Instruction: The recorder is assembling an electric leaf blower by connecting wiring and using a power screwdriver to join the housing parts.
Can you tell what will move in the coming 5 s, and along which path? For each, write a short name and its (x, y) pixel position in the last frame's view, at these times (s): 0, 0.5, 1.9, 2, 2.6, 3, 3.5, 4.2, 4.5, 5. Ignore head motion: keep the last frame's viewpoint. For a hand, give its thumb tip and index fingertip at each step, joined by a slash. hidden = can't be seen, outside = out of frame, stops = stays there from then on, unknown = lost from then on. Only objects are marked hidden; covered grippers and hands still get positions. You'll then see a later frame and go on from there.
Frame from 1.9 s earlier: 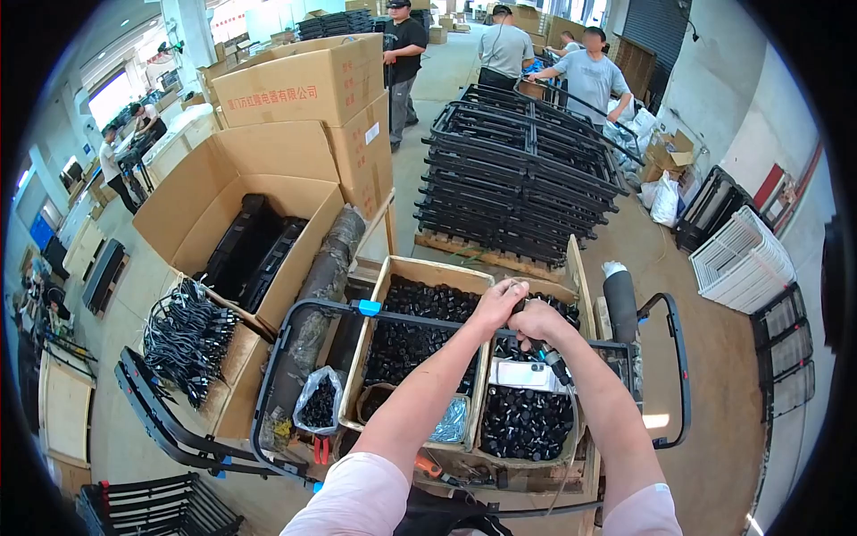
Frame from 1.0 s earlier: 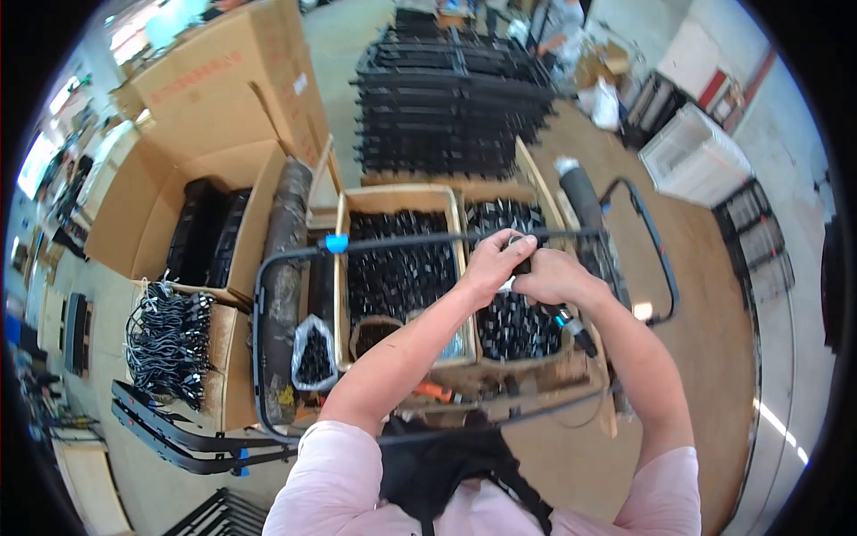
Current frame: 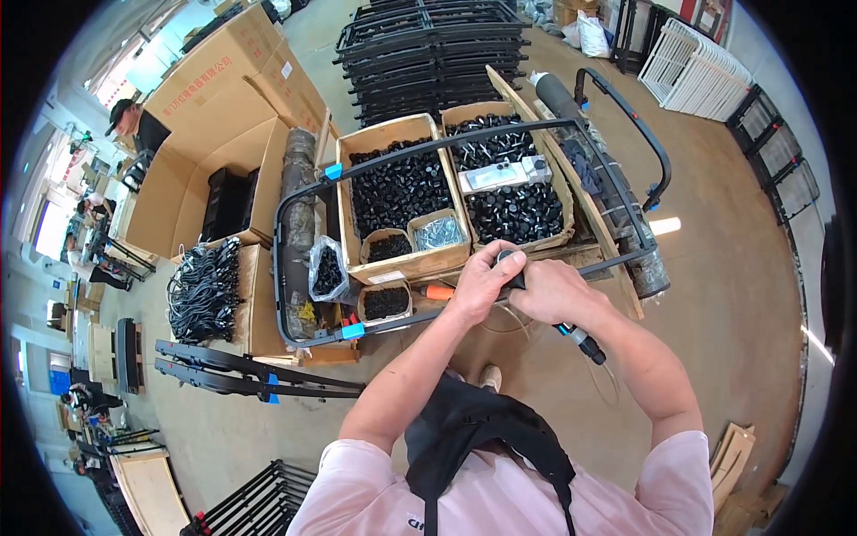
black pneumatic drill: (514, 275) (511, 283) (429, 244) (422, 246) (357, 235) (356, 230) (354, 231) (355, 226) (349, 224) (355, 218)
left hand: (521, 254)/(522, 257) (518, 265)/(519, 266) (420, 220)/(417, 226) (404, 222)/(405, 231) (351, 216)/(354, 234) (347, 212)/(347, 227) (347, 213)/(346, 230) (353, 212)/(346, 227) (352, 211)/(342, 226) (355, 204)/(345, 219)
right hand: (520, 296)/(535, 296) (520, 303)/(528, 297) (437, 260)/(440, 226) (427, 263)/(429, 226) (370, 252)/(359, 219) (365, 247)/(358, 215) (363, 247)/(357, 215) (359, 246)/(358, 210) (356, 244)/(355, 209) (357, 237)/(354, 216)

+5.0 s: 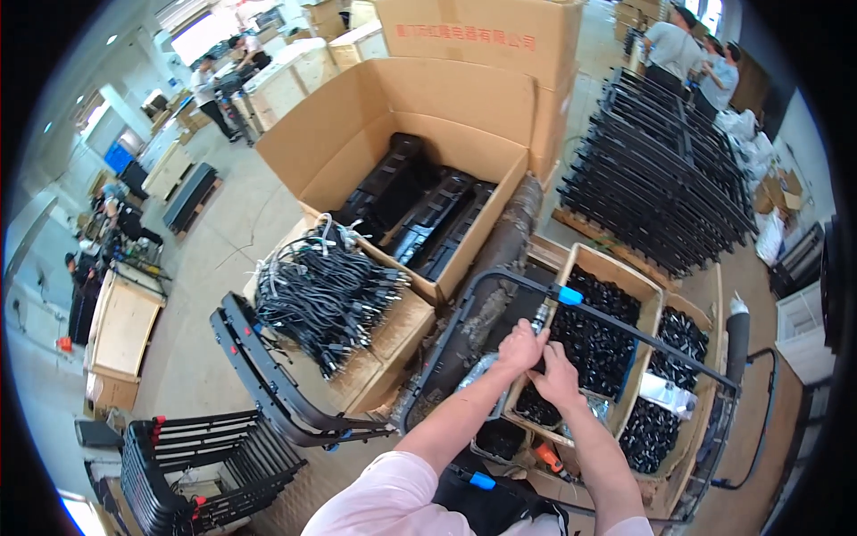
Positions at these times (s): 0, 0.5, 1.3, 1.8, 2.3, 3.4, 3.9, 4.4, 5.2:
black pneumatic drill: (538, 347) (531, 352) (544, 366) (544, 366) (547, 363) (548, 356) (547, 359) (545, 365) (461, 518)
left hand: (547, 331)/(524, 330) (542, 337)/(518, 334) (553, 352)/(527, 347) (553, 350)/(529, 345) (557, 348)/(532, 339) (559, 341)/(535, 330) (558, 346)/(535, 334) (557, 351)/(532, 339) (472, 516)/(462, 511)
right hand: (530, 374)/(542, 349) (526, 378)/(538, 355) (537, 392)/(556, 364) (539, 392)/(558, 363) (542, 387)/(562, 356) (544, 381)/(555, 357) (542, 385)/(553, 362) (539, 390)/(551, 367) outside/(476, 522)

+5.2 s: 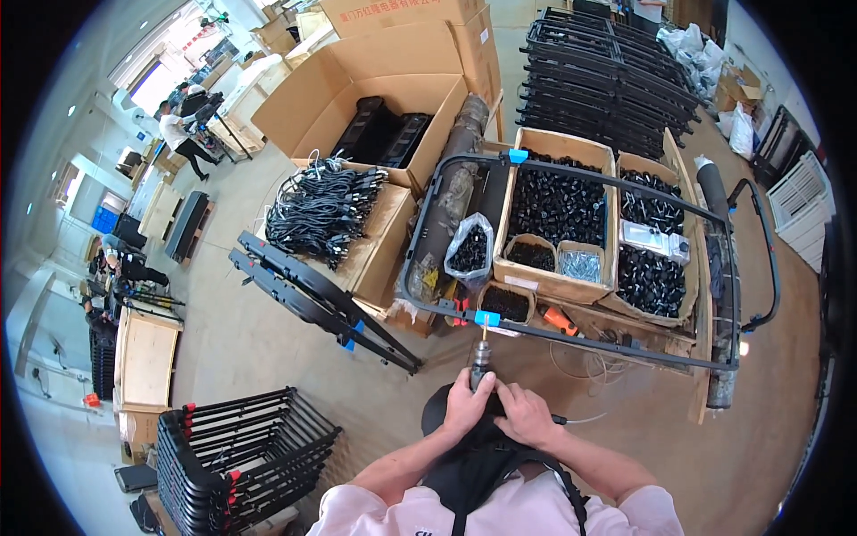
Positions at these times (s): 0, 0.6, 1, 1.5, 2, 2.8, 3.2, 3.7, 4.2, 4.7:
black pneumatic drill: (483, 382) (464, 389) (462, 382) (469, 374) (468, 374) (461, 384) (475, 390) (480, 388) (483, 384) (483, 377)
left hand: (492, 372)/(484, 377) (469, 365)/(465, 376) (469, 362)/(465, 371) (476, 354)/(470, 363) (477, 353)/(469, 359) (470, 365)/(462, 373) (483, 372)/(476, 380) (486, 367)/(479, 376) (492, 363)/(478, 370) (494, 358)/(480, 364)
right hand: (498, 419)/(500, 380) (470, 414)/(481, 379) (466, 410)/(478, 375) (475, 402)/(487, 362) (472, 401)/(479, 378) (468, 411)/(475, 388) (480, 419)/(490, 387) (486, 415)/(499, 380) (487, 411)/(504, 372) (485, 405)/(496, 376)

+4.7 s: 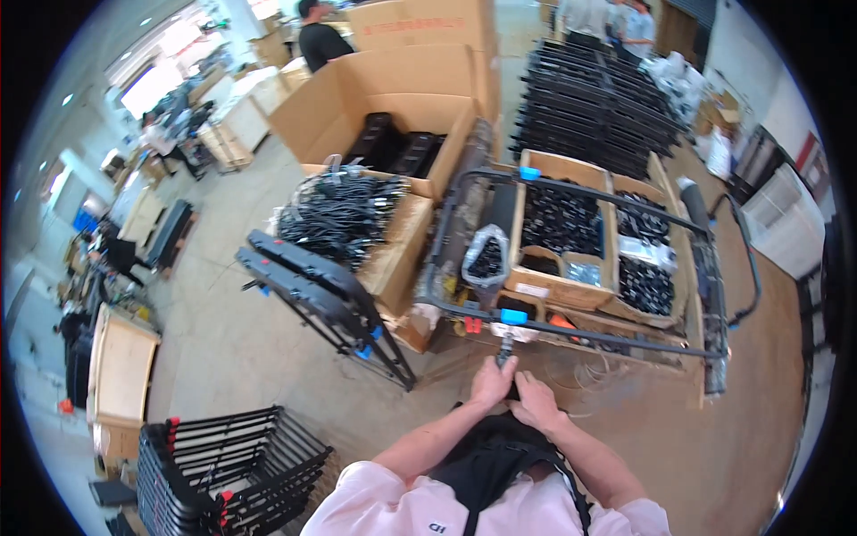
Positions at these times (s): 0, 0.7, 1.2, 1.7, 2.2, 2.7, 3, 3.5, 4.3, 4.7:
black pneumatic drill: (508, 375) (511, 383) (509, 401) (602, 392) (650, 352) (666, 348) stops
black threaded leveling foot: hidden hidden hidden hidden hidden hidden (622, 298) (694, 222) (699, 233) (700, 229)
black threaded leveling foot: hidden hidden hidden hidden hidden hidden (649, 316) (669, 305) (710, 340) (718, 365)
left hand: (515, 359)/(497, 368) (522, 365)/(507, 373) (520, 385)/(506, 395) (583, 392)/(576, 389) (615, 297)/(611, 297) (602, 303)/(602, 300) (620, 299)/(619, 294) (697, 227)/(696, 222) (697, 233)/(703, 231) (701, 232)/(705, 230)
right hand: (508, 404)/(517, 376) (515, 409)/(518, 383) (516, 427)/(520, 398) (587, 422)/(602, 402) (643, 371)/(657, 360) (664, 377)/(659, 380) (646, 325)/(645, 326) (672, 314)/(668, 307) (708, 344)/(710, 336) (715, 370)/(721, 362)

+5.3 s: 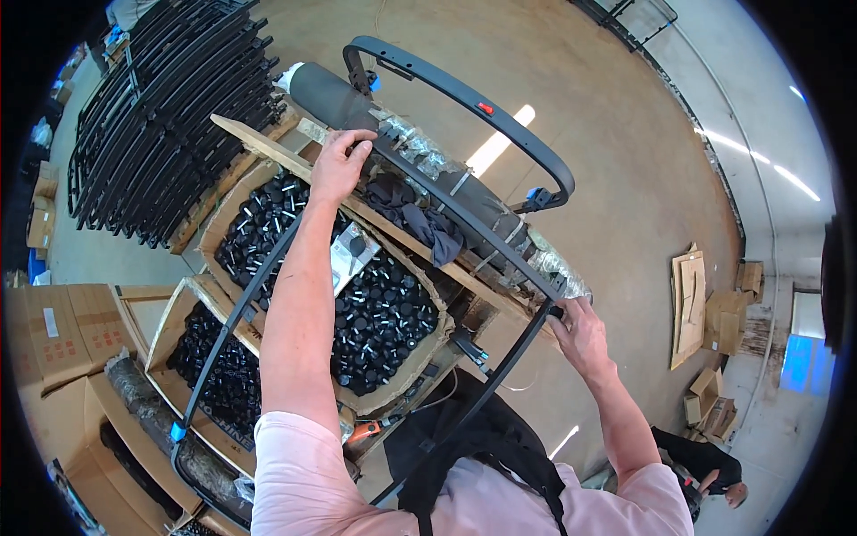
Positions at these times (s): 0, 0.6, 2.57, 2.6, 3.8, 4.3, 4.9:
black threaded leveling foot: (358, 146) (363, 142) hidden hidden (374, 147) (376, 147) (371, 154)
left hand: (368, 143)/(370, 136) (361, 141)/(364, 131) (355, 137)/(323, 119) (343, 140)/(313, 125) (320, 336)/(317, 336) (260, 234)/(257, 226) (292, 218)/(289, 202)
right hand: (555, 322)/(561, 305) (551, 316)/(568, 300) (549, 317)/(566, 310) (551, 317)/(568, 309) (373, 129)/(380, 133) (381, 137)/(377, 133) (359, 148)/(389, 137)

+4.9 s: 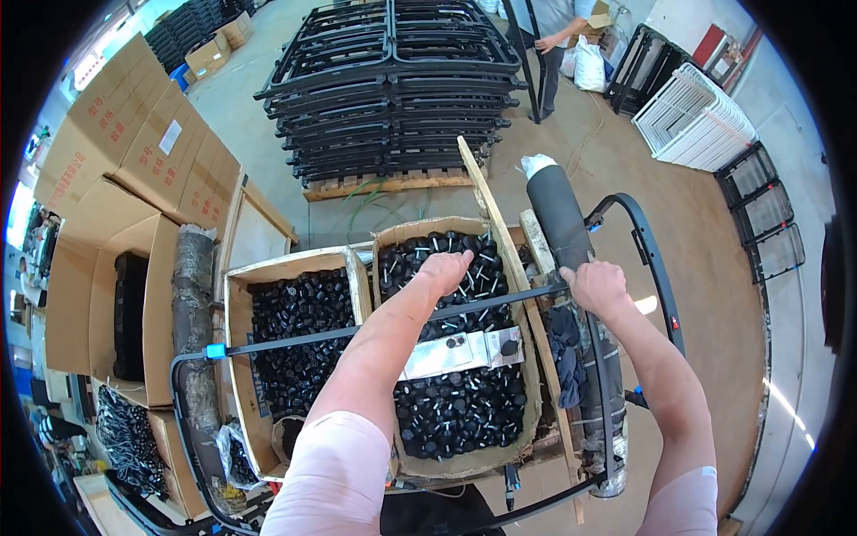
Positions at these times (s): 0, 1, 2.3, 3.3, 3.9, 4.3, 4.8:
black threaded leveling foot: hidden (431, 275) (371, 305) (364, 294) (365, 295) (372, 293) (374, 296)
black threaded leveling foot: hidden (437, 298) (323, 486) outside outside (434, 531) (442, 526)
left hand: (458, 275)/(465, 260) (429, 278)/(437, 262) (328, 494)/(331, 478) outside/(400, 533) outside outside/(436, 531) outside/(443, 529)
right hand: (564, 274)/(585, 281) (564, 270)/(585, 272) (382, 316)/(373, 306) (361, 292)/(374, 280) (367, 302)/(372, 291) (359, 293)/(376, 275) (364, 297)/(391, 277)

